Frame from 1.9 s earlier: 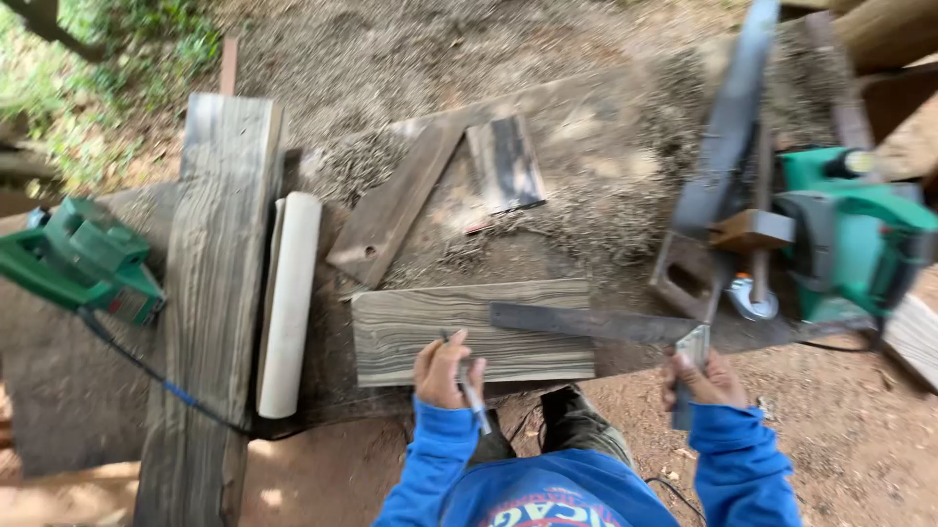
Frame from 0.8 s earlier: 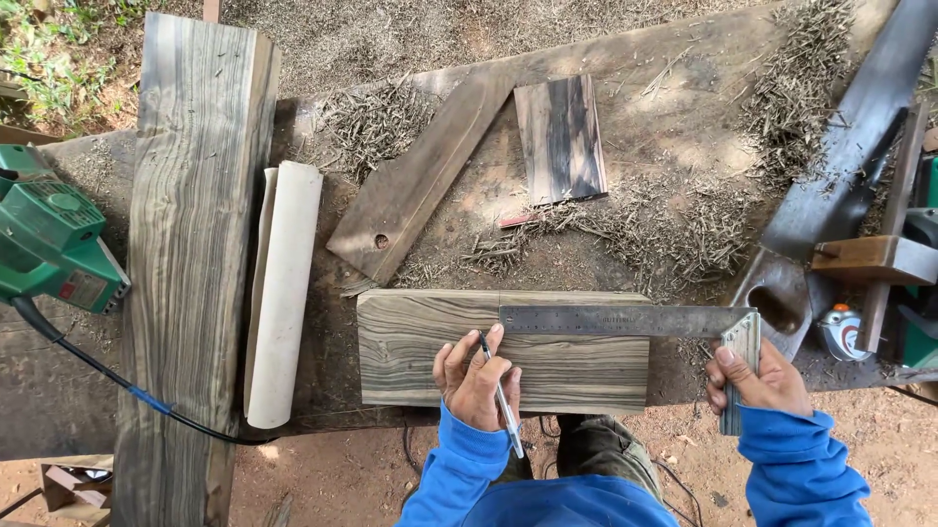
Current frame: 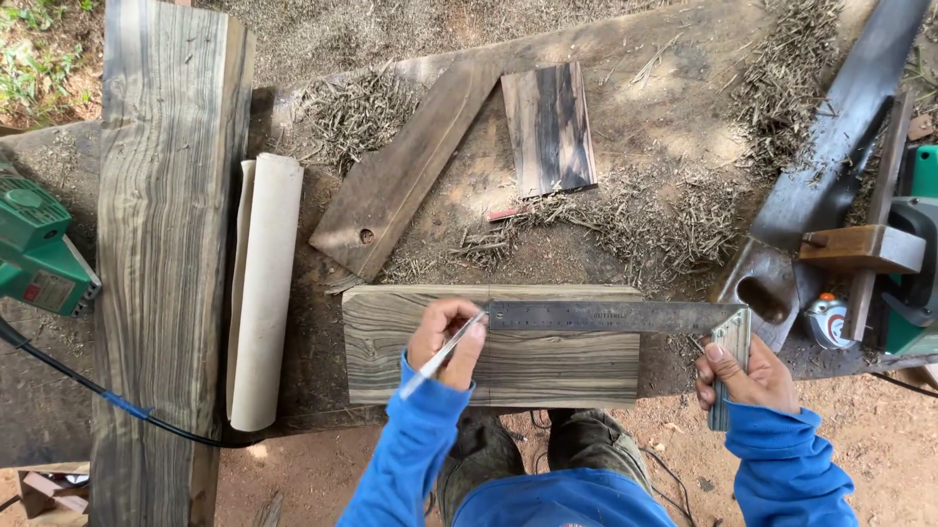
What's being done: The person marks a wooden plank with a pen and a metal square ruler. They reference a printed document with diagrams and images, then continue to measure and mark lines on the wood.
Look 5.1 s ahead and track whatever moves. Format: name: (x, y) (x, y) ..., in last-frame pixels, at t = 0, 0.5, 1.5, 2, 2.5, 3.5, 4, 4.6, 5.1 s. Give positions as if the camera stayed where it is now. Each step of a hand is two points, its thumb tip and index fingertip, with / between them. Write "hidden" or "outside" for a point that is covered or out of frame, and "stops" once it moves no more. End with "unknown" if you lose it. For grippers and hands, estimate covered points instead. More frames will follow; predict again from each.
clear pen with black tip: (443, 354) (457, 328) (459, 331) (457, 333) (457, 330) (486, 393) (487, 392) (490, 393) (447, 345)
left hand: (470, 328)/(464, 314) (490, 313)/(485, 312) (490, 317)/(485, 317) (489, 320)/(485, 318) (491, 318)/(486, 316) (504, 362)/(506, 342) (505, 362)/(508, 344) (509, 361)/(509, 343) (472, 321)/(467, 309)

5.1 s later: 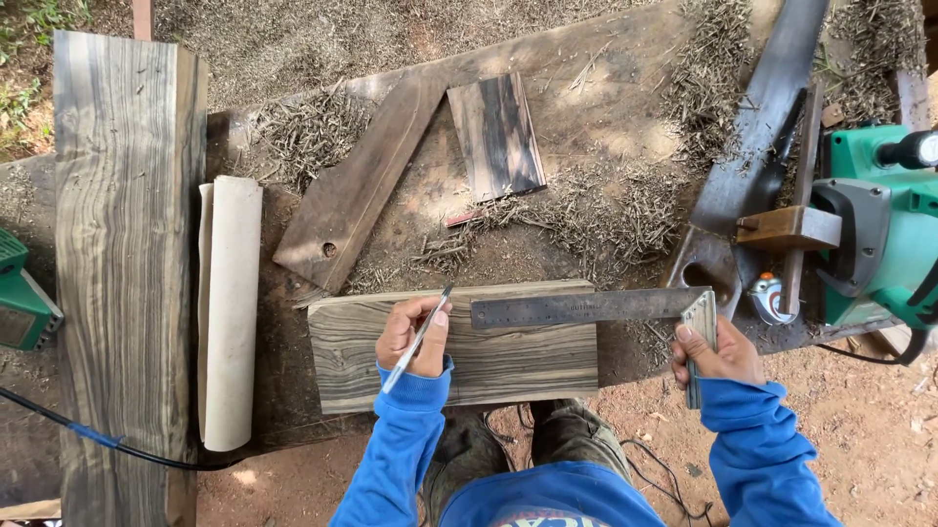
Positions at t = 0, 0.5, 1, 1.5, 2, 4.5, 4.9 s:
metal try square: (613, 306) (611, 307) (621, 307) (621, 307) (618, 307) (566, 266) (594, 324)
clear pen with black tip: (416, 340) (419, 332) (457, 325) (458, 326) (457, 325) hidden (475, 390)
left hand: (439, 314)/(434, 302) (444, 312)/(439, 302) (488, 312)/(485, 308) (487, 312)/(484, 309) (486, 313)/(485, 309) (503, 315)/(497, 299) (500, 369)/(483, 350)
right hand: (681, 329)/(679, 332) (680, 331)/(680, 334) (682, 331)/(682, 336) (680, 331)/(682, 336) (682, 331)/(680, 334) (639, 294)/(638, 292) (644, 324)/(641, 304)

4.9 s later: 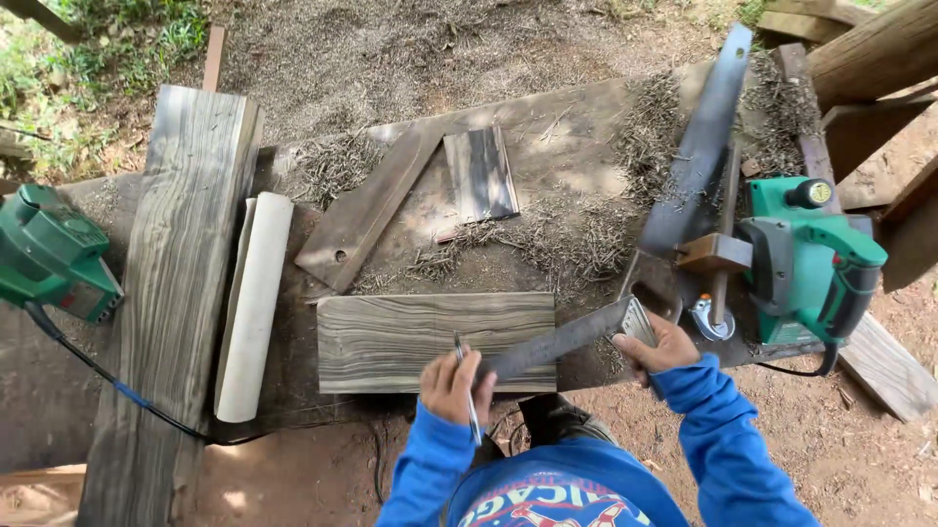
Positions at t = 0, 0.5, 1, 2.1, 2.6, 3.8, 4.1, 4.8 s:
metal try square: (572, 337) (497, 338) (495, 342) (498, 344) (497, 342) (472, 348) (461, 344) (462, 341)
clear pen with black tip: (467, 391) (485, 467) (485, 473) (488, 473) (463, 348) (418, 398) (412, 400) (417, 363)
left hand: (490, 374)/(474, 354) (495, 439)/(488, 434) (496, 438)/(489, 434) (502, 442)/(495, 438) (473, 333)/(464, 318) (427, 379)/(420, 369) (422, 381)/(414, 371) (427, 344)/(420, 337)
right hand: (617, 340)/(616, 325) (502, 287)/(499, 256) (503, 293)/(500, 259) (510, 296)/(499, 263) (512, 292)/(500, 260) (488, 297)/(476, 266) (478, 293)/(467, 261) (477, 288)/(466, 257)

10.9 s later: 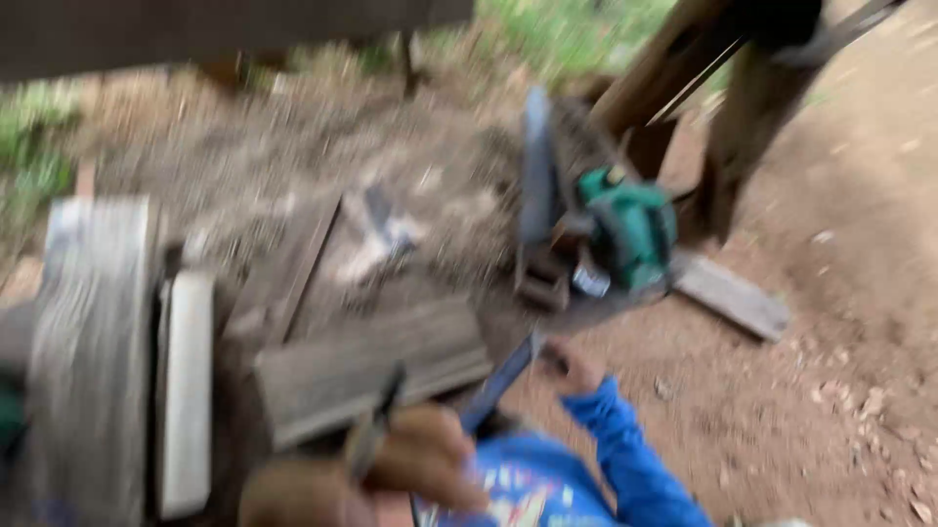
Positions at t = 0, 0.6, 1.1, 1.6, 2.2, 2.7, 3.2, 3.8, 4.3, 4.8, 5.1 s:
metal try square: (506, 375) (457, 373) (406, 363) (397, 370) (393, 372) (397, 371) (397, 375) (398, 377) (419, 366) stops
clear pen with black tip: (375, 423) (423, 523) (428, 489) (426, 500) (389, 497) (375, 409) (378, 424) (349, 502) (369, 490) (395, 467) (402, 430)
left hand: outside/(347, 522) (435, 490)/(427, 478) (432, 461)/(432, 456) (426, 468)/(428, 465) (390, 477)/(375, 460) (380, 393)/(370, 386) (382, 403)/(378, 398) (355, 475)/(350, 471) (375, 464)/(370, 459) (400, 444)/(394, 439) (408, 412)/(400, 406)
right hand: (542, 370)/(545, 344) (480, 325)/(473, 297) (394, 314)/(381, 293) (384, 324)/(369, 299) (385, 344)/(376, 301) (388, 346)/(379, 300) (388, 351)/(380, 303) (390, 351)/(379, 307) (412, 340)/(401, 298) stops

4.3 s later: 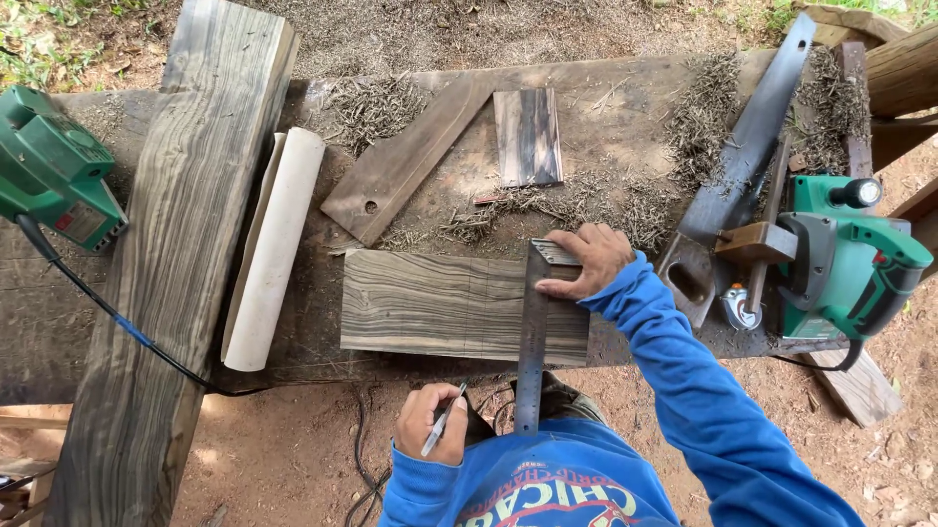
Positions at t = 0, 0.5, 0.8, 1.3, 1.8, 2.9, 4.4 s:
metal try square: (533, 321) (539, 319) (541, 318) (541, 318) (541, 318) (549, 316) (591, 374)
clear pen with black tip: (443, 422) (480, 418) (505, 389) (516, 377) (519, 378) (421, 409) (304, 310)
short striped wooden plank: (465, 306) (465, 306) (465, 306) (465, 306) (465, 306) (465, 306) (453, 326)
left hand: (458, 401)/(455, 392) (493, 398)/(490, 390) (518, 373)/(512, 363) (528, 364)/(524, 350) (531, 362)/(528, 349) (435, 374)/(430, 360) (353, 288)/(302, 290)
right hand: (540, 290)/(551, 239) (543, 288)/(556, 238) (546, 289)/(557, 238) (547, 290)/(556, 238) (544, 290)/(556, 238) (577, 276)/(589, 238) (592, 360)/(598, 347)

